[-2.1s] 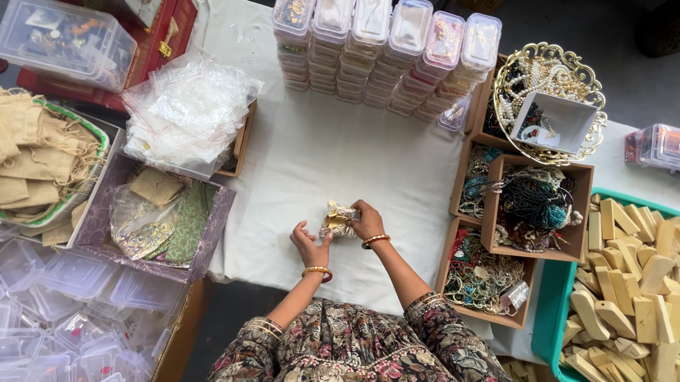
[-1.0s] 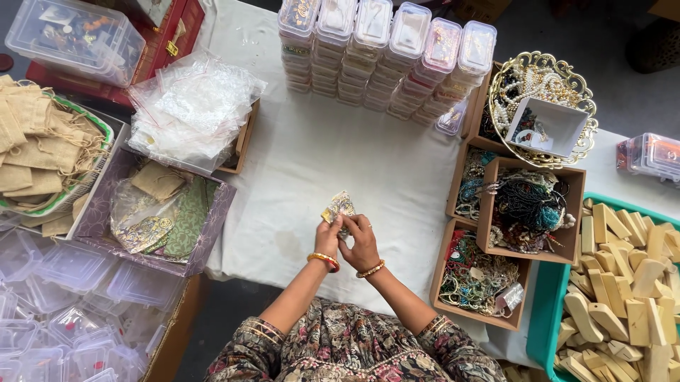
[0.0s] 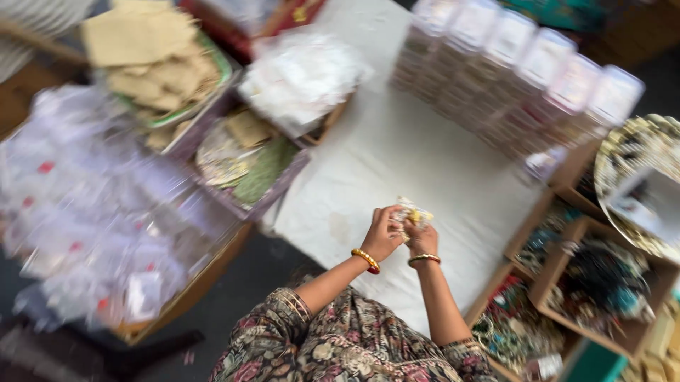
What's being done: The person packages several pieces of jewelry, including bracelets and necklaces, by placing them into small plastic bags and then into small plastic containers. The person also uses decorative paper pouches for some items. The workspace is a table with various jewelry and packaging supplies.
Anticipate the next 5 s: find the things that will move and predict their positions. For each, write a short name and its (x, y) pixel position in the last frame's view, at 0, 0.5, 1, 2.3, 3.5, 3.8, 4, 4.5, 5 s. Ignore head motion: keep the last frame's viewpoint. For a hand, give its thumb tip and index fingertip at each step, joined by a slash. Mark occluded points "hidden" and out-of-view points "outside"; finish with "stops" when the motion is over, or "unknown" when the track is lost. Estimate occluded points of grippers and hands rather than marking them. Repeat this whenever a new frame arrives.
floral patterned pouch: (411, 218) (411, 219) (412, 221) (437, 246) (410, 254) (417, 247) (420, 249) (401, 225) (399, 223)
small clear lidded plastic container: hidden (159, 231) (152, 219) (413, 214) (410, 230) (407, 228) (404, 223) stops
left hand: (402, 236)/(400, 209) (185, 232)/(142, 237) (168, 224)/(145, 228) (389, 216)/(422, 215) (391, 241)/(413, 216) (401, 245)/(407, 211) (393, 219)/(406, 210) (401, 205)/(413, 204) (401, 206)/(416, 205)
right hand: (407, 220)/(409, 215) (412, 219)/(415, 215) (414, 220)/(417, 216) (436, 247)/(441, 243) (417, 256)/(416, 250) (421, 251)/(425, 245) (425, 252)/(428, 247) (413, 225)/(411, 218) (409, 235)/(407, 220)

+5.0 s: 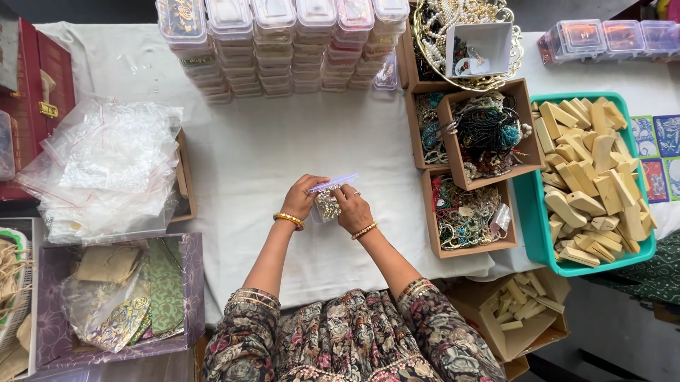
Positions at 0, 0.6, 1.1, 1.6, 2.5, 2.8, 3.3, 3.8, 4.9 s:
floral patterned pouch: (328, 203) (337, 204) (336, 199) (336, 201) (230, 157) (121, 82) (154, 73) (177, 67) (173, 70)
small clear lidded plastic container: (330, 197) (337, 199) (340, 200) (337, 203) (228, 156) (119, 78) (163, 57) (176, 67) (173, 70)
left hand: (318, 189)/(328, 179) (324, 205)/(330, 177) (327, 225)/(337, 204) (326, 223)/(334, 199) (256, 175)/(210, 157) (157, 98)/(95, 86) (192, 79)/(151, 58) (198, 95)/(171, 73) (260, 222)/(255, 207)
right hand: (343, 204)/(332, 195) (359, 220)/(355, 212) (351, 217)/(341, 186) (351, 214)/(338, 189) (340, 224)/(350, 179) (339, 222)/(348, 174) (341, 220)/(348, 170) (341, 219)/(348, 167) (342, 217)/(351, 188)

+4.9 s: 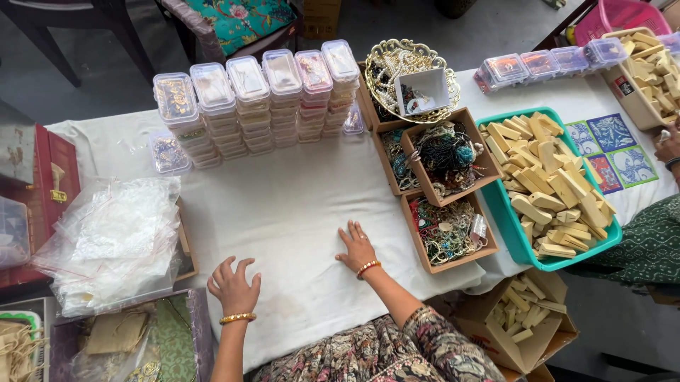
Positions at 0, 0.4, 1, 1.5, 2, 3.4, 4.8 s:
pale gold beaded necklace: hidden hidden hidden (450, 170) (346, 221) (330, 258) (321, 246)
left hand: (259, 277)/(252, 263) (266, 275)/(260, 262) (281, 276)/(277, 262) (284, 273)/(280, 259) (335, 241)/(331, 221) (325, 254)/(332, 270) (310, 252)/(303, 241)
right hand: (336, 257)/(339, 227) (358, 233)/(358, 223) (429, 183)/(437, 174) (458, 167)/(457, 166) (364, 210)/(358, 209) (330, 243)/(327, 238) (335, 248)/(334, 236)

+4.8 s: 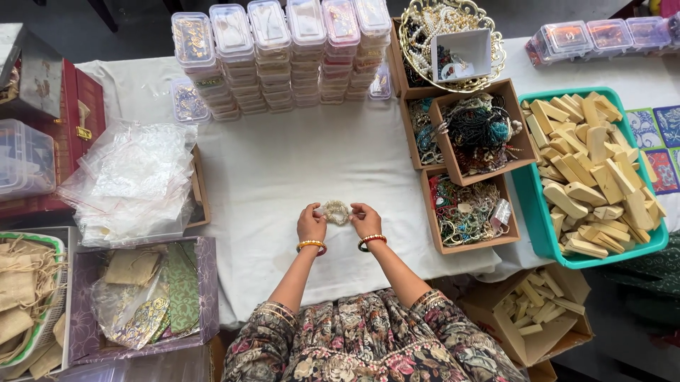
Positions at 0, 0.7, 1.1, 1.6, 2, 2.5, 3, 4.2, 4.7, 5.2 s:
pale gold beaded necklace: (337, 212) (334, 214) (334, 214) (334, 214) (334, 214) (337, 211) (353, 218) (352, 219) (344, 223) (346, 230)
small clear plastic bag: (130, 305) (130, 305) (120, 305) (119, 314) (263, 239) (292, 212) (296, 210) stops
left hand: (325, 217)/(320, 205) (205, 255)/(209, 253) (117, 316)/(113, 310) (146, 307)/(144, 297) (242, 223)/(242, 204) (290, 244)/(289, 232) (309, 238)/(309, 238) (346, 234)/(340, 221) (341, 221)/(342, 216) (347, 222)/(343, 217)
right hand: (350, 216)/(351, 205) (353, 241)/(359, 200) (352, 241)/(357, 198) (354, 242)/(358, 200) (357, 241)/(362, 199) (349, 220)/(347, 200) (358, 222)/(347, 218) (360, 216)/(352, 200) (343, 231)/(340, 208) (352, 222)/(343, 211)

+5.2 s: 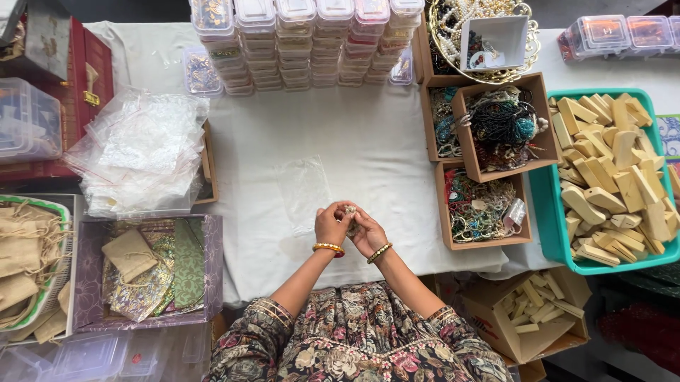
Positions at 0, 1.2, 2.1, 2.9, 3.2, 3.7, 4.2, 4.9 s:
small clear plastic bag: (305, 194) (294, 188) (316, 191) (320, 172) (316, 179) (310, 177) stops
left hand: (351, 212)/(348, 207) (317, 219)/(315, 219) (293, 182)/(296, 178) (301, 198)/(313, 188) (317, 202)/(315, 201) (324, 208)/(323, 206) (325, 210)/(329, 200) (329, 202)/(321, 203)
right hand: (357, 212)/(348, 201) (348, 222)/(341, 214) (357, 222)/(350, 214) (355, 224)/(347, 215) (353, 225)/(346, 216) (354, 224)/(346, 216) (352, 224)/(345, 215) (348, 211)/(340, 203)

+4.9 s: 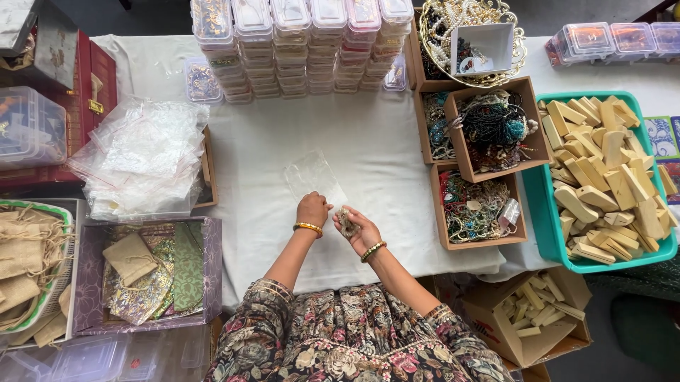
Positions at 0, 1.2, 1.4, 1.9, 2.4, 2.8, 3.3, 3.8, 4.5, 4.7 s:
pale gold beaded necklace: (346, 222) (340, 207) (337, 205) (330, 198) (330, 185) (322, 186) (318, 186) hidden hidden hidden
small clear plastic bag: (313, 180) (313, 185) (313, 186) (315, 186) (324, 176) (328, 198) (323, 201) (326, 190) (327, 212) (329, 217)
left hand: (331, 207)/(323, 207) (335, 210)/(334, 207) (334, 214)/(335, 204) (328, 235)/(332, 218) (315, 194)/(316, 192) (313, 226)/(313, 225) (294, 220)/(311, 206) (313, 196)/(309, 188) (311, 214)/(309, 212) (317, 212)/(311, 216)
right hand: (350, 214)/(342, 207) (348, 210)/(346, 203) (352, 215)/(354, 205) (354, 205)/(361, 195) (348, 180)/(351, 184) (353, 218)/(356, 217) (356, 211)/(339, 202) (340, 178)/(342, 177) (345, 208)/(343, 209) (344, 210)/(344, 212)

